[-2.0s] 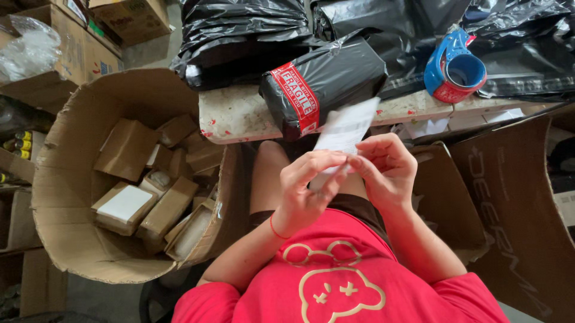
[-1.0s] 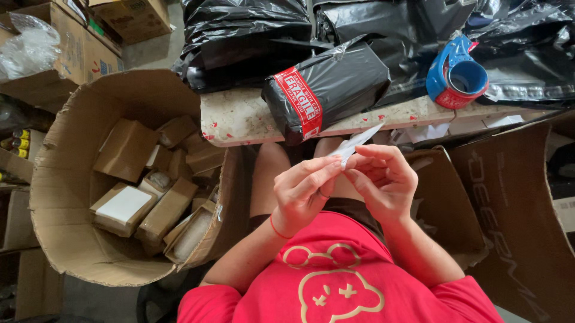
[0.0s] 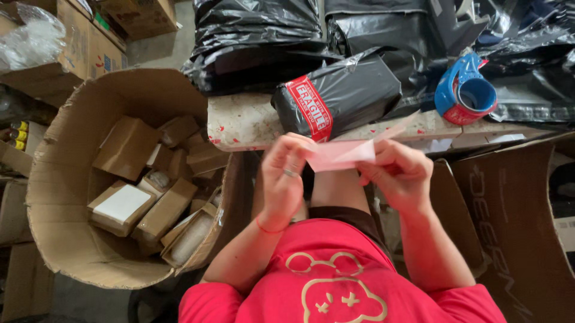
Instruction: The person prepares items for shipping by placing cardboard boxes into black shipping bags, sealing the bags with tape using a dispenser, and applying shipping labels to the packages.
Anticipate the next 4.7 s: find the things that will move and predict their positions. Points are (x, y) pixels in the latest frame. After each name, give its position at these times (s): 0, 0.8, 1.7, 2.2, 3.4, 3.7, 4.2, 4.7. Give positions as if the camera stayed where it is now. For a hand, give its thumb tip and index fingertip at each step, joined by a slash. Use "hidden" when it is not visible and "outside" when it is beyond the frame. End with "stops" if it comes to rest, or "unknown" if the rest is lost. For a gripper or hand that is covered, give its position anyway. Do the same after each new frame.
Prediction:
black wrapped parcel with fragile tape: (338, 96) (338, 96) (338, 96) (359, 96) hidden hidden hidden hidden
white barcode shipping label: (341, 154) (332, 85) (340, 84) (348, 92) hidden hidden hidden hidden
translucent label backing sheet: hidden (404, 44) (397, 27) (417, 194) hidden hidden hidden hidden
small cardboard box with bubble-wrapped item: (120, 210) (120, 210) (120, 210) (120, 210) (120, 210) (120, 210) (94, 215) (82, 198)
white label sheet: (121, 203) (121, 203) (121, 203) (121, 203) (121, 203) (121, 203) (97, 211) (82, 198)
left hand: (306, 149)/(314, 152) (332, 128)/(316, 98) (361, 94)/(345, 55) (364, 129)/(360, 57) (317, 152)/(318, 144) (167, 158)/(168, 152) (112, 206)/(77, 235) (96, 204)/(80, 220)
right hand: (359, 166)/(373, 170) (457, 35)/(443, 38) (403, 40)/(404, 20) (414, 189)/(413, 173) (389, 95)/(402, 74) (253, 147)/(250, 141) (219, 157)/(213, 142) (221, 154)/(218, 140)

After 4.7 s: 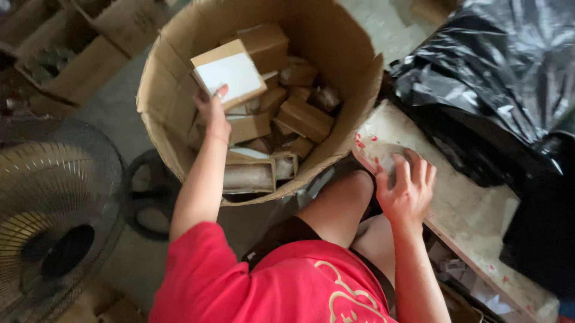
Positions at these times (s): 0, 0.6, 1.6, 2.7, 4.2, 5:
small cardboard box with bubble-wrapped item: (228, 75) outside outside outside (564, 255) (552, 240)
white label sheet: (230, 76) (530, 268) (551, 282) hidden (501, 258) (511, 252)
left hand: (223, 84)/(197, 81) (457, 229)/(438, 177) (508, 245)/(485, 239) (502, 271)/(499, 276) (461, 209)/(472, 193) (489, 219)/(464, 201)
right hand: (383, 166)/(397, 156) (481, 250)/outside (522, 287)/(550, 254) (469, 276)/(514, 260) (448, 242)/(538, 237) (444, 212)/(521, 234)

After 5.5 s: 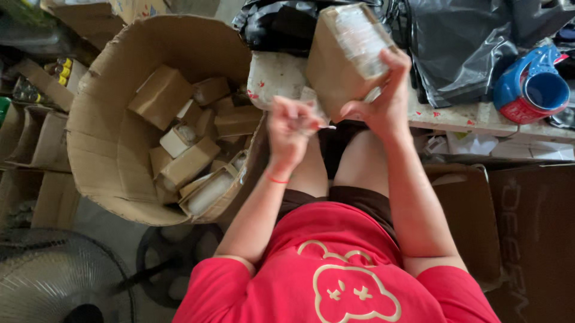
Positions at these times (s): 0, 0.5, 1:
small cardboard box with bubble-wrapped item: (350, 59) (377, 49) (375, 51)
white label sheet: (311, 108) (260, 127) (267, 123)
left hand: (322, 117)/(295, 113) (242, 89)/(224, 85) (258, 89)/(234, 78)
right hand: (339, 112)/(387, 53) (400, 71)/(411, 64) (402, 68)/(414, 57)

